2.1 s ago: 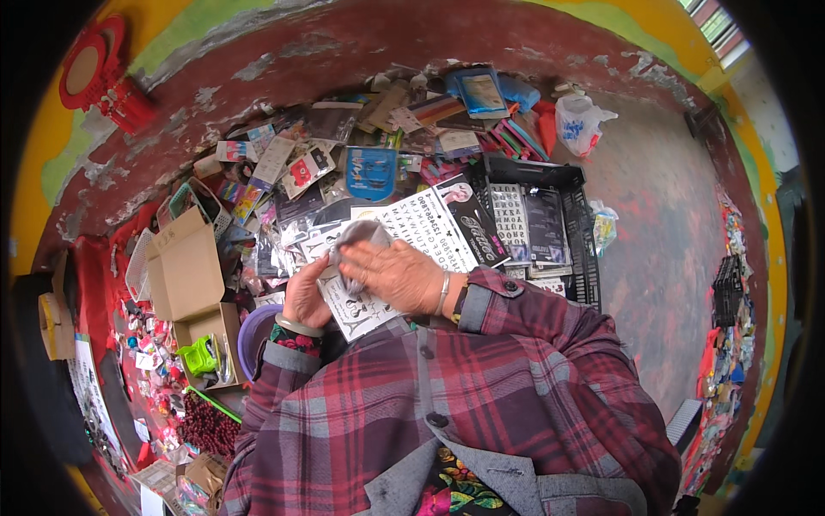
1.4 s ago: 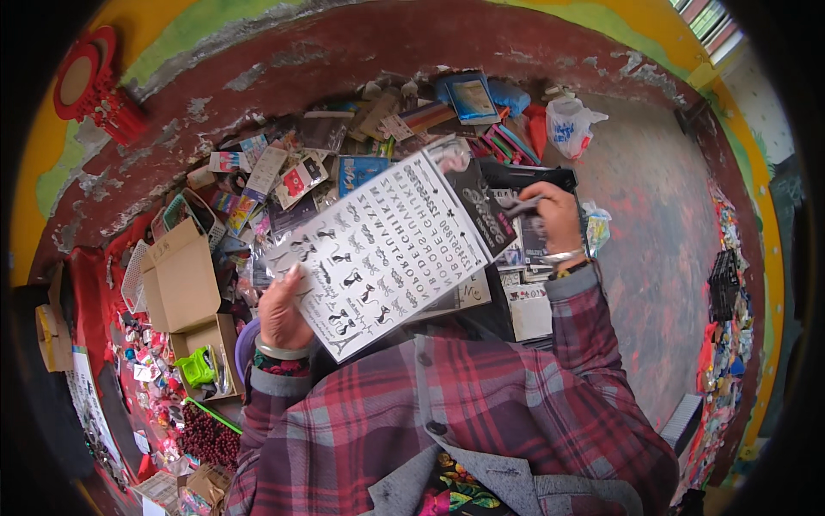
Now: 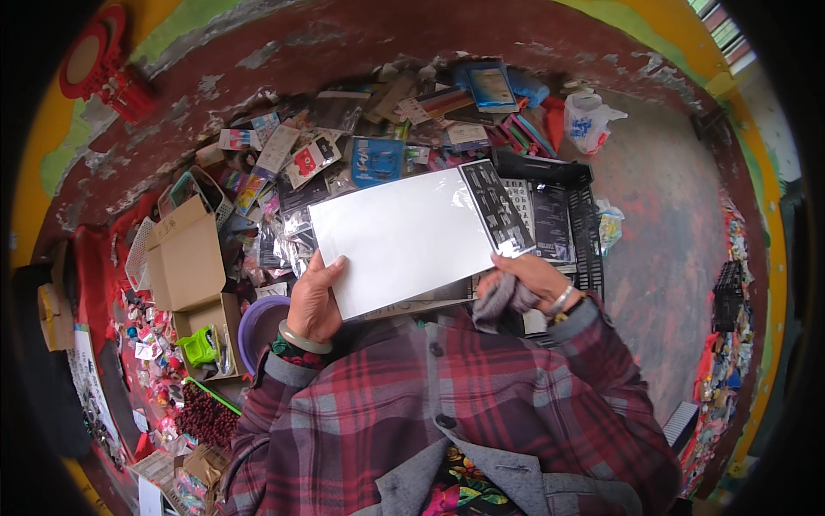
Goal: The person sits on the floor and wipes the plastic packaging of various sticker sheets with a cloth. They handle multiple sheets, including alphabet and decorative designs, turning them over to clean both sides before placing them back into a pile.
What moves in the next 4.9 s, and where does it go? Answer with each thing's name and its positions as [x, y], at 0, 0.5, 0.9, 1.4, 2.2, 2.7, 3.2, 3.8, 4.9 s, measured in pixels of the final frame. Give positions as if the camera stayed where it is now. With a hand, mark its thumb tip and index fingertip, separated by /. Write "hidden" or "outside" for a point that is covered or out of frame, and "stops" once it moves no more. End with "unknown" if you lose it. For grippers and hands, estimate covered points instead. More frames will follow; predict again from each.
gray wiping cloth: [500, 299] [427, 229] [352, 248] [474, 200] [370, 273] [496, 241] [390, 222] [414, 216] [438, 243]
alphabet and cat sticker sheet: [419, 239] [408, 255] [422, 247] stops
left hand: [342, 260]/[345, 234] [348, 275]/[352, 243] [350, 281]/[351, 242] [349, 284]/[351, 243] [340, 267]/[355, 248] [347, 277]/[348, 244] [349, 281]/[351, 243] [353, 291]/[349, 247] [337, 264]/[343, 245]
right hand: [498, 253]/[484, 277] [442, 209]/[417, 217] [360, 270]/[341, 244] [486, 203]/[480, 193] [388, 305]/[361, 292] [507, 252]/[501, 229] [409, 229]/[388, 201] [426, 219]/[416, 194] [447, 276]/[428, 263]

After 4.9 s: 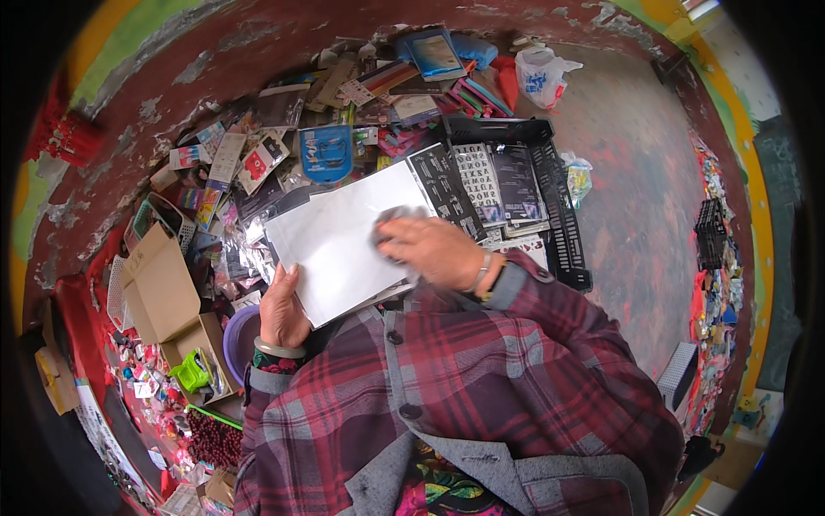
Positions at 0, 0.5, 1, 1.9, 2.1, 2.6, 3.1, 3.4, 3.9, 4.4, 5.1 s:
gray wiping cloth: [392, 227] [500, 244] [538, 209] [509, 294] [509, 295] [521, 277] [488, 253] [481, 251] hidden hidden [482, 274]
alphabet and cat sticker sheet: [374, 233] [374, 232] [554, 187] [532, 263] [532, 264] [512, 273] stops
gold jewelry tattoo sheet: hidden hidden [364, 236] [364, 236] [364, 236] [364, 236] [372, 236] [379, 238] [378, 239] [388, 247] [379, 204]
left hand: [292, 269]/[297, 248] [278, 274]/[282, 257] [257, 256]/[297, 227] [271, 264]/[293, 242] [271, 265]/[292, 243] [245, 263]/[265, 262] [320, 273]/[311, 252] [328, 277]/[326, 260] [350, 304]/[332, 247] [318, 274]/[299, 236] [276, 235]/[310, 216]
right hand: [407, 259]/[384, 250] [492, 239]/[488, 219] [548, 197]/[545, 184] [519, 286]/[515, 280] [514, 289]/[509, 282] [538, 269]/[529, 266] [460, 222]/[461, 223] [450, 221]/[451, 219] [442, 281]/[420, 223] [461, 276]/[444, 252] [463, 219]/[449, 230]

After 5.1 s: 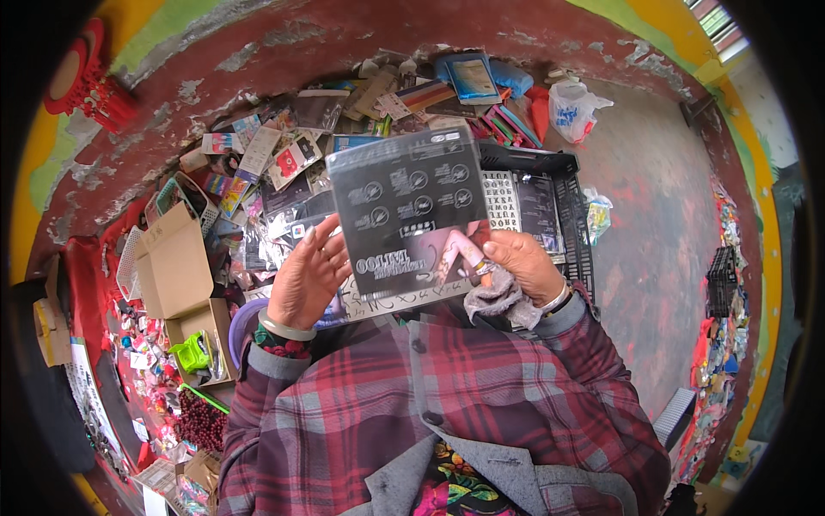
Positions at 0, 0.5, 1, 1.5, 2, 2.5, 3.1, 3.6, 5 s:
gray wiping cloth: [499, 297] [488, 271] [335, 218] [382, 167] [330, 247] [412, 207] [488, 132] [316, 237] [421, 170]
gold jewelry tattoo sheet: [410, 217] [367, 236] [372, 199] [367, 228] [390, 256] [393, 259] [358, 222] [350, 203] [366, 208]
left hand: [309, 231]/[343, 218] [317, 238]/[347, 212] [266, 215]/[331, 183] [303, 215]/[355, 186] [390, 323]/[401, 258] [381, 287]/[403, 250] [320, 236]/[340, 205] [273, 208]/[323, 189] [325, 206]/[339, 189]
right hand: [488, 242]/[474, 251] [483, 222]/[466, 232] [346, 277]/[323, 231] [384, 184]/[388, 144] [331, 264]/[316, 217] [388, 175]/[405, 176] [505, 107]/[491, 114] [332, 277]/[309, 236] [409, 148]/[399, 139]

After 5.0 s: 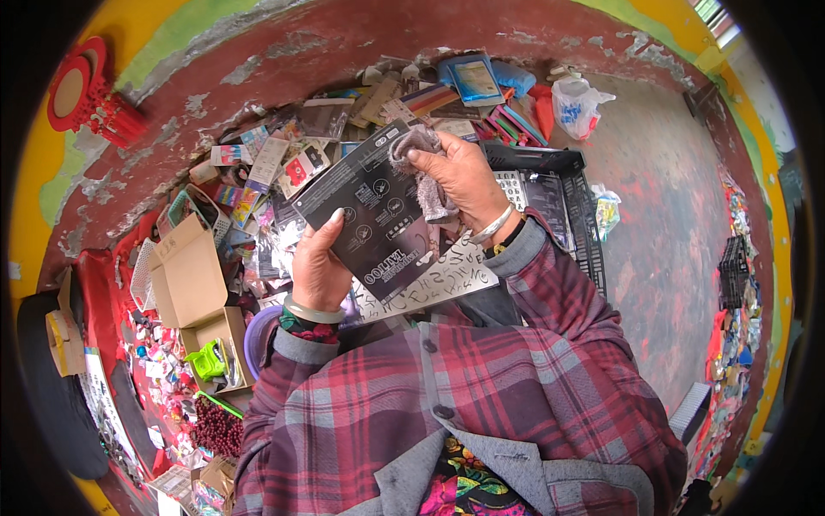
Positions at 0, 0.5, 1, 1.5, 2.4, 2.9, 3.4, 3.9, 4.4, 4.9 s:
gray wiping cloth: [424, 174] [425, 186] [381, 198] [384, 183] [320, 191] [319, 216] [478, 162] [568, 252] [600, 267] [518, 324]
gold jewelry tattoo sheet: [374, 213] [346, 198] [322, 185] [319, 196] [377, 194] [357, 184] [357, 191] [497, 183] [627, 190] [558, 286]
left hand: [333, 213]/[346, 195] [300, 205]/[305, 187] [281, 219]/[314, 170] [282, 198]/[314, 166] [298, 205]/[346, 171] [290, 202]/[322, 175] [279, 203]/[312, 170] [374, 152]/[408, 139] [404, 150]/[438, 150] [335, 207]/[365, 197]
right hand: [412, 153]/[402, 145] [419, 188]/[405, 178] [405, 230]/[385, 205] [391, 208]/[377, 166] [344, 229]/[333, 179] [357, 261]/[339, 226] [486, 162]/[470, 134] [540, 214]/[535, 215] [604, 237]/[600, 235] [534, 310]/[534, 311]

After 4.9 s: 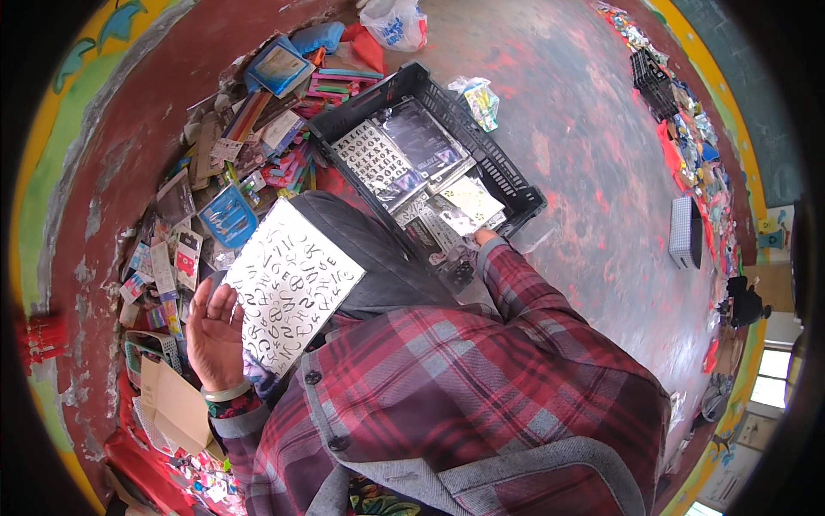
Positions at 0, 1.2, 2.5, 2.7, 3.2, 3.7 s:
gold jewelry tattoo sheet: [464, 206] [440, 197] [427, 226] stops
left hand: [187, 311]/[206, 279] [185, 346]/[196, 318] [191, 337]/[199, 311] stops
right hand: [467, 231]/[469, 231] [426, 221]/[418, 208] [436, 204]/[426, 202] [440, 209]/[434, 207] [447, 212]/[439, 205] [434, 231]/[426, 225]

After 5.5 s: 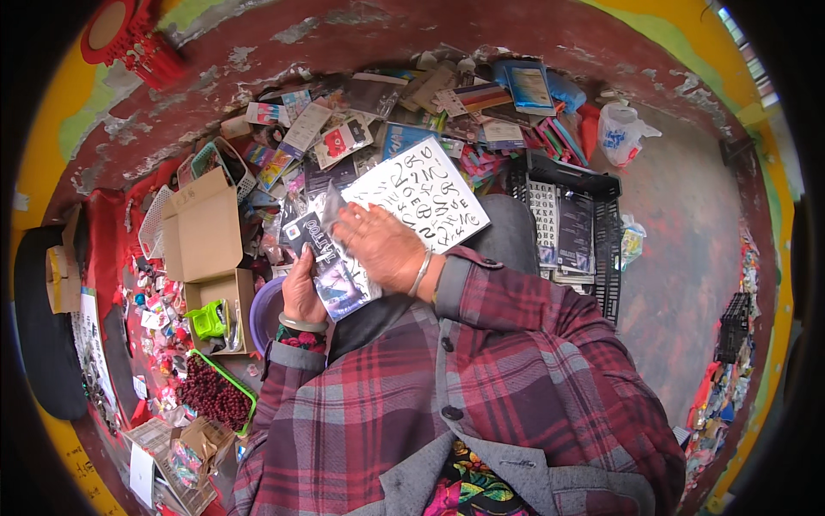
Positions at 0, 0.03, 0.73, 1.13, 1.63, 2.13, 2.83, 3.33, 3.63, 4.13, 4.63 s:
gray wiping cloth: [338, 217] [340, 204] [414, 203] [289, 260] [338, 225] [409, 175] [482, 251] [448, 285] [440, 292] [432, 249] [360, 221]
cursive letter tattoo sheet: [384, 226] [385, 226] [343, 263] [365, 232] [355, 237] [333, 251] [389, 234] [386, 234] [381, 235] [369, 243] [379, 231]
left hand: [307, 246]/[322, 232] [308, 246]/[321, 231] [273, 291]/[282, 273] [295, 275]/[307, 259] [281, 277]/[299, 258] [263, 290]/[281, 272] [354, 292]/[390, 282] [312, 287]/[316, 255] [300, 274]/[321, 253] [324, 277]/[326, 247] [325, 286]/[331, 245]
right hand: [354, 254]/[337, 229] [361, 244]/[344, 219] [420, 181]/[417, 177] [319, 297]/[292, 283] [369, 258]/[351, 239] [422, 194]/[415, 184] [459, 198]/[434, 211] [436, 245]/[434, 254] [434, 249]/[432, 258] [427, 203]/[392, 200] [359, 275]/[337, 238]

